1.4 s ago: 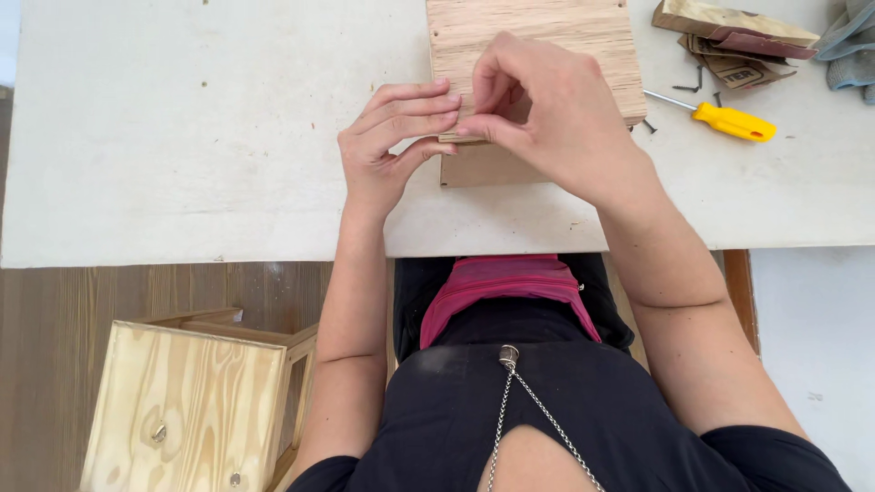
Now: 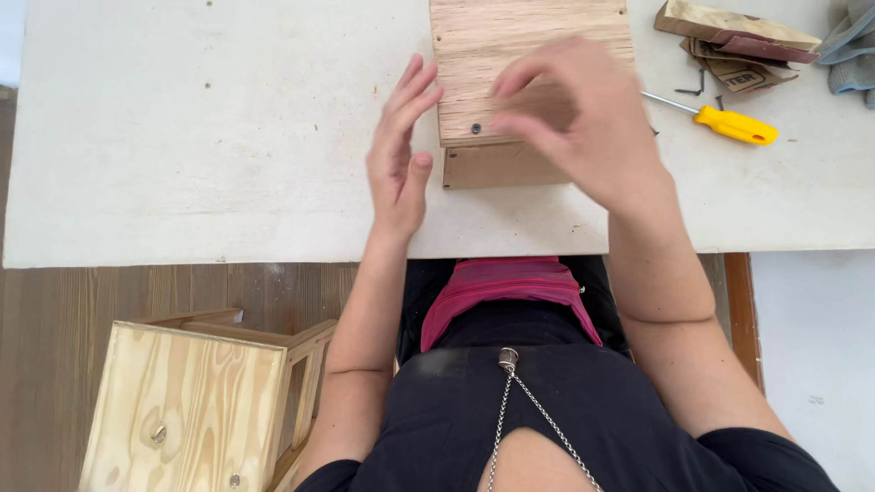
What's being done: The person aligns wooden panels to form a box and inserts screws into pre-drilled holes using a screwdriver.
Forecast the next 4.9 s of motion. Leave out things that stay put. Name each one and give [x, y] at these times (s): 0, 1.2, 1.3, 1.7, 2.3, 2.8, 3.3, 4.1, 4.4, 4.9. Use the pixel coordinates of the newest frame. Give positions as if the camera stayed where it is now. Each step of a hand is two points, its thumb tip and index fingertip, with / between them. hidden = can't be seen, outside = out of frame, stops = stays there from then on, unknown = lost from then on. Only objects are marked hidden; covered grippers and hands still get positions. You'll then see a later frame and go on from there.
wooden box: [517, 159] [523, 148] [521, 149] [486, 145] [522, 169] [516, 159] stops
square plywood panel with holes: [530, 57] [534, 51] [531, 51] [509, 35] [539, 59] [524, 62] stops
yellow-handled screwdriver: [718, 120] [718, 120] [718, 120] [718, 120] [718, 120] [717, 107] [767, 75] outside outside outside
left hand: [430, 155]/[440, 95] outside outside [407, 64]/[364, 29] [463, 176]/[418, 148] [586, 175]/[594, 147] [611, 165]/[605, 138] [608, 155]/[603, 150] stops
right hand: [492, 114]/[511, 97] [623, 195]/[652, 133] [603, 199]/[637, 138] [659, 57]/outside outside [700, 138]/[717, 103] [776, 85]/[821, 67] outside outside outside

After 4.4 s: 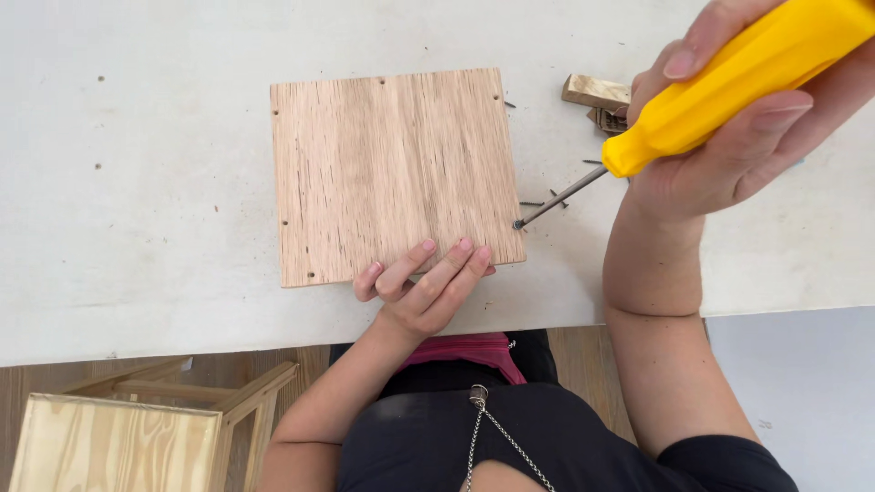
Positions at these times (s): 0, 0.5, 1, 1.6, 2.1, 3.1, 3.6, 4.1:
yellow-handled screwdriver: [684, 120] [685, 118] [675, 137] [623, 176] [610, 139] [450, 369] [645, 295] [677, 156]
left hand: [486, 263]/[485, 257] [488, 263]/[485, 258] [488, 262]/[486, 258] [488, 264]/[487, 258] [488, 260]/[486, 253] [478, 275]/[497, 255] [479, 254]/[502, 253] [482, 254]/[502, 248]
right hand: [804, 105]/[846, 2] [818, 106]/[846, 9] [764, 140]/[776, 50] [584, 109]/[650, 80] [598, 182]/[610, 57] [467, 363]/[442, 339] [666, 323]/[708, 227] [709, 198]/[823, 108]

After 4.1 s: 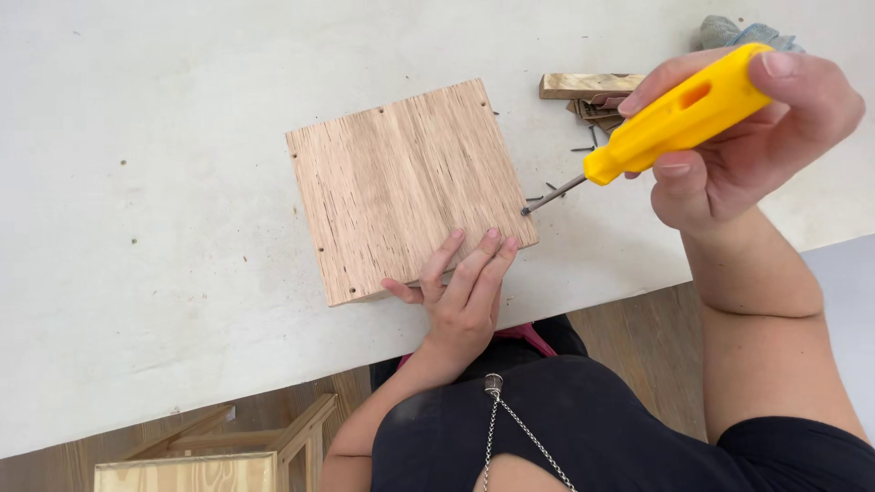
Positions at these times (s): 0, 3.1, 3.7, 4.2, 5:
yellow-handled screwdriver: [649, 137] [604, 121] [607, 123] [600, 127] [725, 98]
left hand: [495, 253]/[513, 244] [500, 249]/[514, 243] [502, 245]/[514, 243] [498, 250]/[514, 243] [418, 317]/[389, 266]
right hand: [686, 166]/[760, 76] [652, 129]/[568, 75] [619, 162]/[581, 74] [601, 182]/[563, 73] [789, 97]/[757, 102]

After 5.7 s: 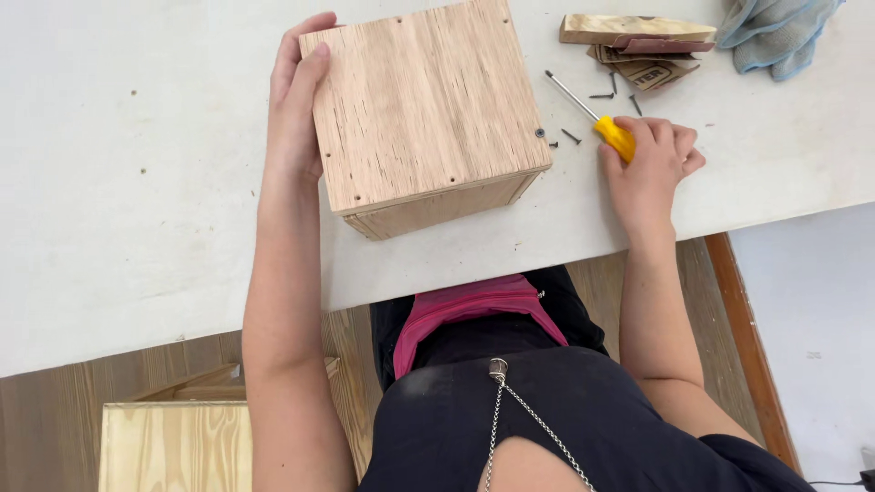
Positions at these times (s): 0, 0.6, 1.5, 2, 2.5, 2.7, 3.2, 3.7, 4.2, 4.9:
wooden box: [437, 201] [395, 206] [426, 198] [395, 193] [471, 166] [479, 161] [480, 163] [493, 154] [485, 160] [439, 167]
square plywood panel with holes: [424, 102] [413, 133] [444, 87] [436, 83] [453, 66] [452, 74] [448, 74] [454, 67] [445, 69] [394, 82]
yellow-handled screwdriver: [611, 133] [630, 140] stops
left hand: [323, 49]/[332, 23] [274, 161]/[286, 125] [449, 212]/[439, 187] [286, 111]/[295, 67] [447, 191]/[388, 129] [451, 174]/[411, 127] [463, 152]/[434, 123] [464, 141]/[460, 136] [463, 166]/[439, 135] [415, 195]/[380, 172]
right hand: [604, 145]/[614, 122] [510, 252]/[511, 151] [562, 113]/[557, 77] [546, 147]/[549, 95] outside [543, 18]/[526, 6] [603, 18]/[540, 4] [650, 10]/[543, 0] [571, 6]/outside [516, 99]/[515, 73]

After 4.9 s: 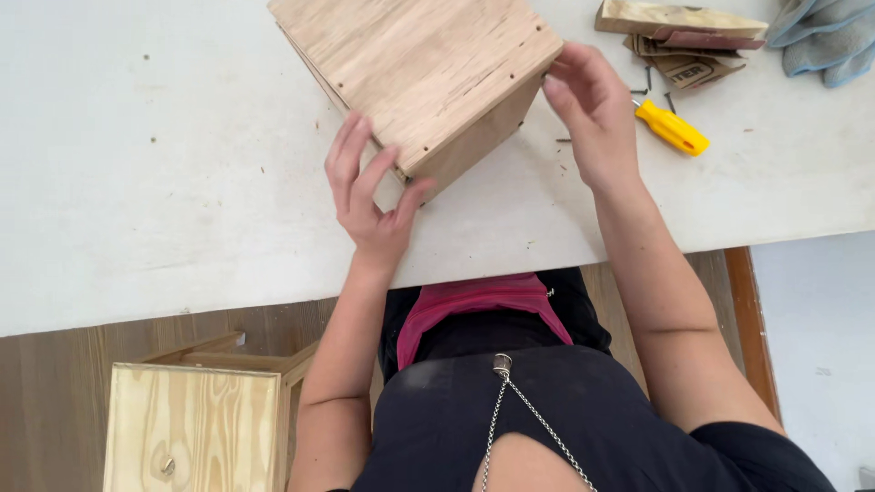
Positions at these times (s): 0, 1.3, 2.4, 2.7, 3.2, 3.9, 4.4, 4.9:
wooden box: [458, 148] [462, 145] [384, 147] [413, 150] [500, 121] [496, 122] [504, 120] [504, 119]
square plywood panel with holes: [417, 52] [416, 50] [419, 29] [448, 34] [506, 6] [509, 18] [510, 15] [512, 11]
left hand: [430, 176]/[396, 149] [399, 147]/[372, 127] [306, 102]/outside [424, 135]/[289, 40] [421, 91]/[404, 58] [430, 98]/[411, 72] [456, 108]/[443, 79] [469, 97]/[448, 66]
right hand: [546, 79]/[548, 50] [591, 24]/[567, 21] [441, 110]/[427, 101] [487, 113]/[496, 109] [635, 32]/[621, 36] [632, 38]/[629, 21] [633, 47]/[628, 23] [636, 36]/[630, 23]

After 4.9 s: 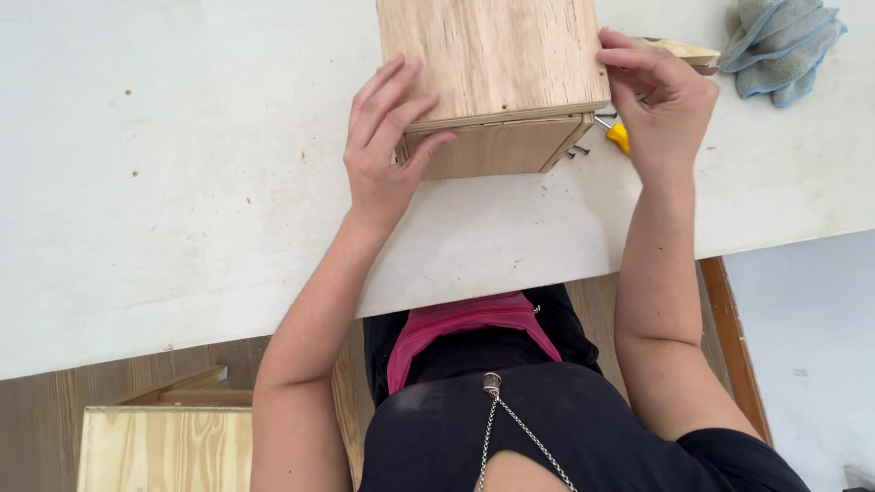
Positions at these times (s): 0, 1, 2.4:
wooden box: [489, 145] [456, 186] [548, 159]
square plywood panel with holes: [492, 46] [444, 74] [490, 82]
left hand: [455, 126]/[435, 97] outside [505, 176]/[500, 147]
right hand: [607, 67]/[601, 56] [545, 162]/[561, 116] [552, 119]/[566, 95]

